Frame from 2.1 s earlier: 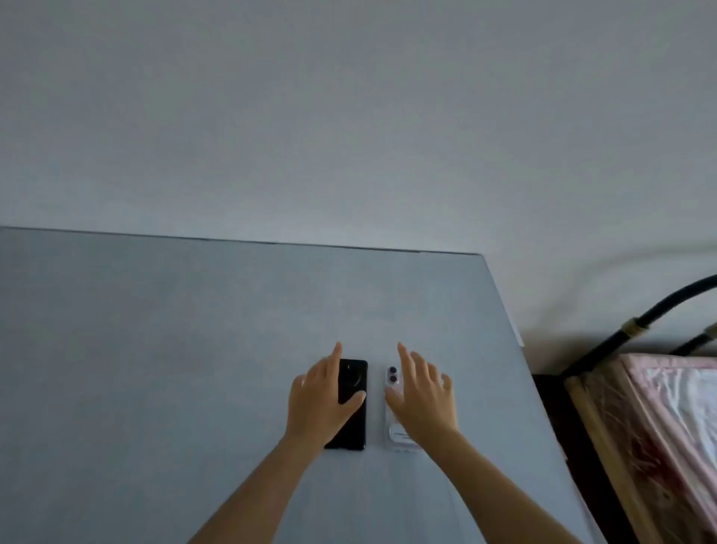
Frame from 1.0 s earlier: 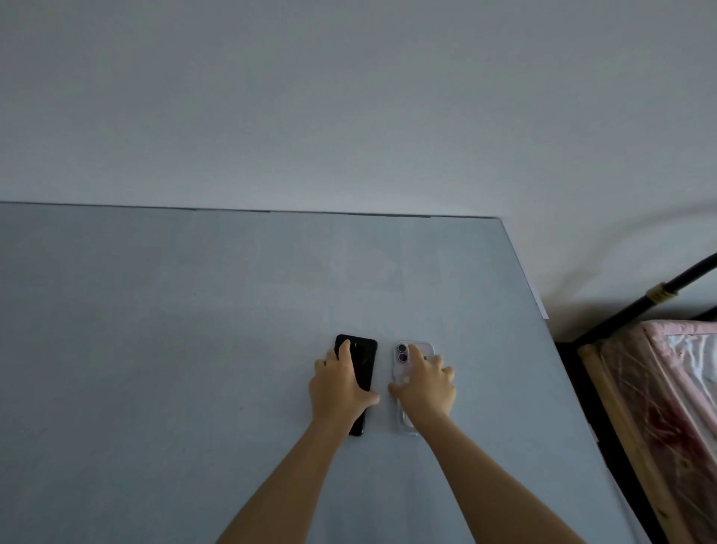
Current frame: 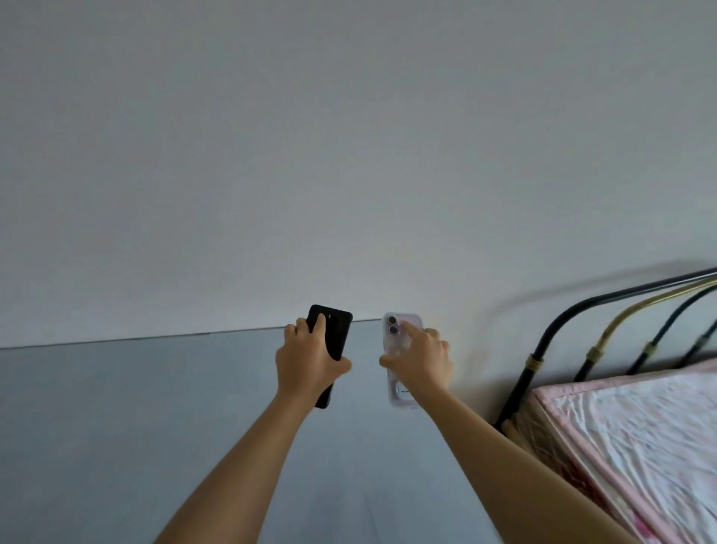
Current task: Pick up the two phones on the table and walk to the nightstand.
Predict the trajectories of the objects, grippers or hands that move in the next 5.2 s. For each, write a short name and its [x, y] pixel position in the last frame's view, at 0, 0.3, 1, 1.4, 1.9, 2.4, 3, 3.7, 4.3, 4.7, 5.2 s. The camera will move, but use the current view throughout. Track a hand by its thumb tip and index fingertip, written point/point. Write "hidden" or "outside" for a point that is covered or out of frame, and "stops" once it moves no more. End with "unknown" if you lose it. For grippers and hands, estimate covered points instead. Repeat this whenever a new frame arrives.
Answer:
black phone: [320, 354] [365, 323] [631, 463] hidden hidden hidden hidden hidden hidden hidden hidden
lilac phone in clear case: [404, 359] [461, 341] outside hidden hidden hidden hidden hidden hidden hidden hidden
left hand: [342, 361]/[320, 316] [386, 334]/[366, 282] [682, 515]/[653, 392] unknown
right hand: [384, 357]/[398, 327] [437, 334]/[460, 298] outside unknown

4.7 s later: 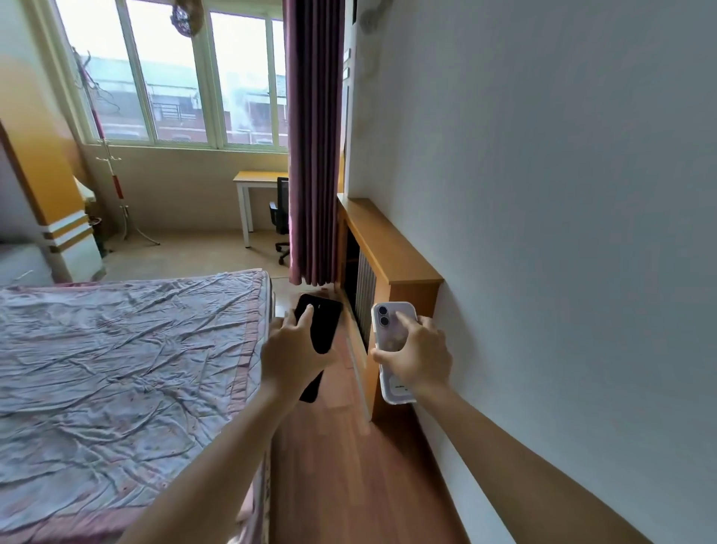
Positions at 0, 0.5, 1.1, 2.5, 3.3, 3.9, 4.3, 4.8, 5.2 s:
black phone: [309, 345] [302, 290] [284, 245] [280, 192] [264, 177] [243, 170] [223, 171] [187, 171] [155, 173]
lilac phone in clear case: [398, 352] [364, 283] [334, 243] [312, 191] [290, 174] [267, 169] [245, 169] [208, 165] [169, 165]
left hand: [332, 354]/[309, 308] [317, 297]/[298, 267] [296, 246]/[278, 225] [288, 192]/[277, 181] [271, 177]/[260, 169] [250, 170]/[237, 162] [229, 170]/[215, 164] [192, 170]/[177, 164] [161, 173]/[145, 167]
right hand: [372, 348]/[397, 310] [346, 281]/[362, 256] [319, 242]/[331, 225] [303, 189]/[311, 180] [283, 173]/[288, 165] [261, 169]/[262, 162] [240, 170]/[238, 164] [204, 166]/[199, 159] [167, 166]/[159, 159]

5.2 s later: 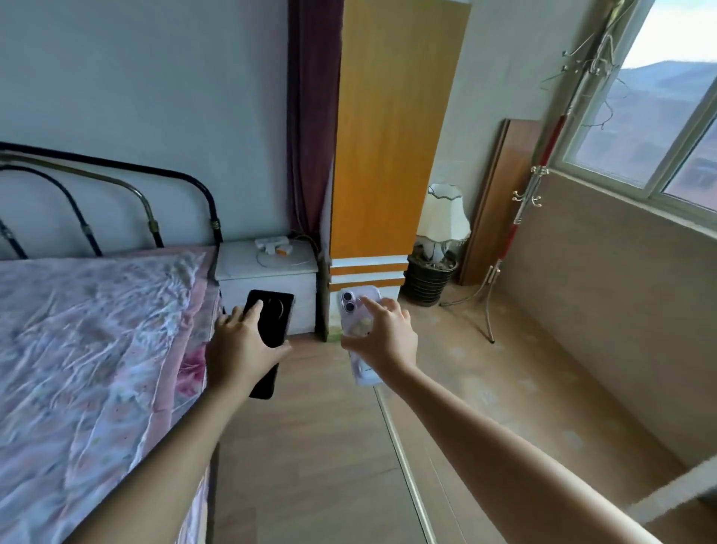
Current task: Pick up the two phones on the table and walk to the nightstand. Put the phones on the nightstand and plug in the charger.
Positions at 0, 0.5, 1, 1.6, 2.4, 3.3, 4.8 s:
black phone: [261, 342] [223, 289] [215, 238] [215, 214] [209, 217] [224, 263] [228, 269]
lilac phone in clear case: [365, 334] [317, 268] [286, 225] [268, 194] [252, 200] [256, 250] [251, 259]
left hand: [287, 349]/[259, 306] [246, 291]/[218, 261] [231, 237]/[212, 215] [227, 209]/[210, 195] [218, 209]/[206, 203] [231, 254]/[221, 249] [235, 252]/[228, 251]
right hand: [341, 338]/[359, 295] [298, 271]/[308, 243] [271, 225]/[283, 206] [257, 195]/[263, 182] [242, 200]/[250, 192] [248, 251]/[256, 244] [264, 245]/[268, 243]

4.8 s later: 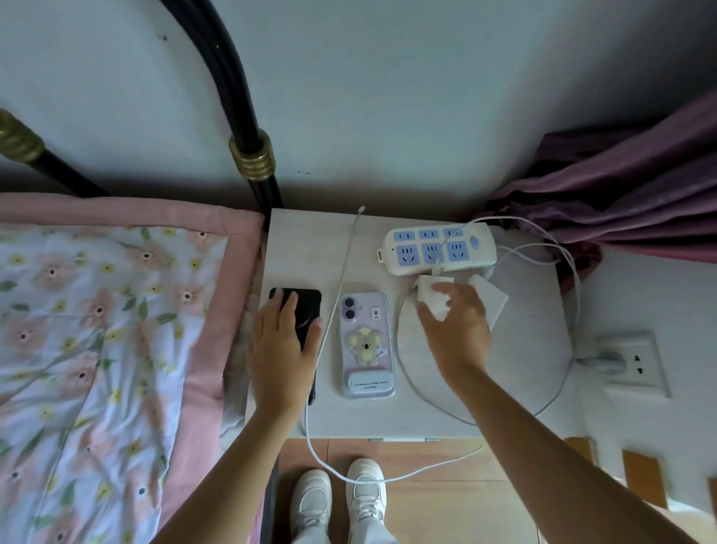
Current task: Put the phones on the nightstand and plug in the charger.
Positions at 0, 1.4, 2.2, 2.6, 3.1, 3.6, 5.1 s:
small white charger: [435, 294] [437, 239] [433, 240] [427, 239] [420, 242] [414, 251] [414, 251]
large white and orange charger: [485, 301] [485, 301] [485, 301] [485, 301] [485, 301] [485, 301] [482, 223]
left hand: [315, 320]/[290, 297] [412, 264]/[393, 228] [412, 262]/[391, 225] [412, 260]/[393, 228] [403, 260]/[393, 236] [407, 263]/[393, 235] [406, 274]/[391, 238]
right hand: [422, 303]/[435, 287] [420, 223]/[433, 239] [420, 227]/[445, 236] [408, 232]/[438, 235] [403, 237]/[436, 240] [393, 267]/[421, 248] [475, 218]/[486, 221]

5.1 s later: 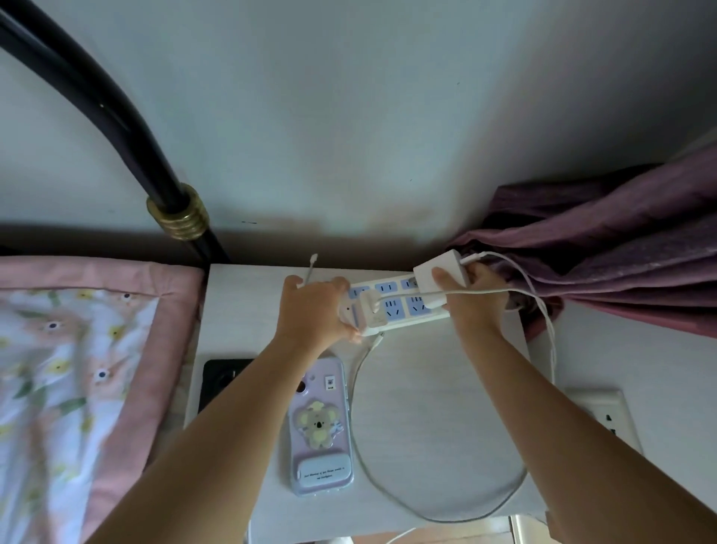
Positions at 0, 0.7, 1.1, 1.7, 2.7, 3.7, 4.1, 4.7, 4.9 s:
black phone: [222, 398] [222, 398] [222, 398] [222, 398] [222, 398] [259, 424] [271, 415] [255, 371] [251, 373]
large white and orange charger: [441, 278] [432, 277] [427, 277] [422, 281] stops
white charging cable: [309, 270] [309, 270] [309, 270] [310, 271] [286, 447] [215, 452] [201, 451] [229, 437] [223, 431]
left hand: [363, 334]/[347, 293] [366, 329]/[347, 289] [359, 328]/[348, 292] [301, 269]/[312, 279] [293, 431]/[304, 427] [207, 434]/[225, 441] [194, 443]/[220, 468] [232, 440]/[250, 467] [223, 430]/[244, 456]
right hand: [434, 271]/[446, 273] [422, 275]/[439, 272] [416, 279]/[434, 285] [410, 290]/[424, 278] [285, 453]/[269, 461] [249, 451]/[252, 430] [263, 435]/[264, 423] [249, 374]/[237, 376] [245, 379]/[232, 381]

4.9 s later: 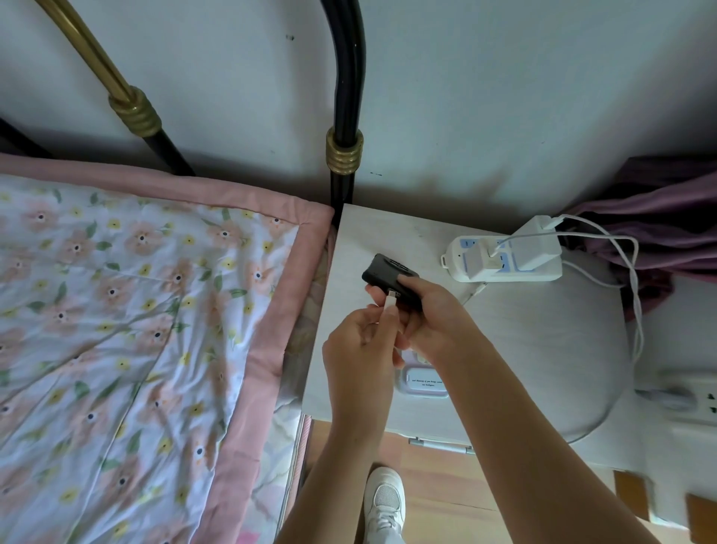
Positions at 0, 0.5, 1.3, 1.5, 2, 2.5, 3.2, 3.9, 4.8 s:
black phone: [392, 280] [398, 272] [401, 258] [398, 261] [385, 270] [373, 314] [372, 305] stops
lilac phone in clear case: [423, 359] [423, 359] [423, 359] [423, 359] [423, 359] [423, 359] [423, 359] [426, 344] [427, 342]
white charging cable: [390, 304] [386, 310] [375, 314] [371, 317] [369, 326] [357, 393] [375, 408] stops
off-white charging cable: [583, 436] [583, 436] [583, 436] [583, 436] [583, 436] [583, 436] [583, 436] [484, 379] [544, 393]
left hand: [389, 304]/[401, 327] [389, 315]/[405, 336] [372, 307]/[387, 329] [365, 311]/[382, 331] [367, 323]/[380, 345] [363, 332]/[358, 313] [373, 342]/[366, 313] [464, 360]/[420, 298] [453, 329]/[426, 326]
right hand: [393, 280]/[379, 282] [396, 277]/[386, 278] [397, 273]/[397, 263] [394, 277]/[397, 270] [386, 284]/[384, 278] [377, 336]/[387, 315] [373, 352]/[376, 315] [471, 278]/[471, 303] [510, 333]/[510, 344]

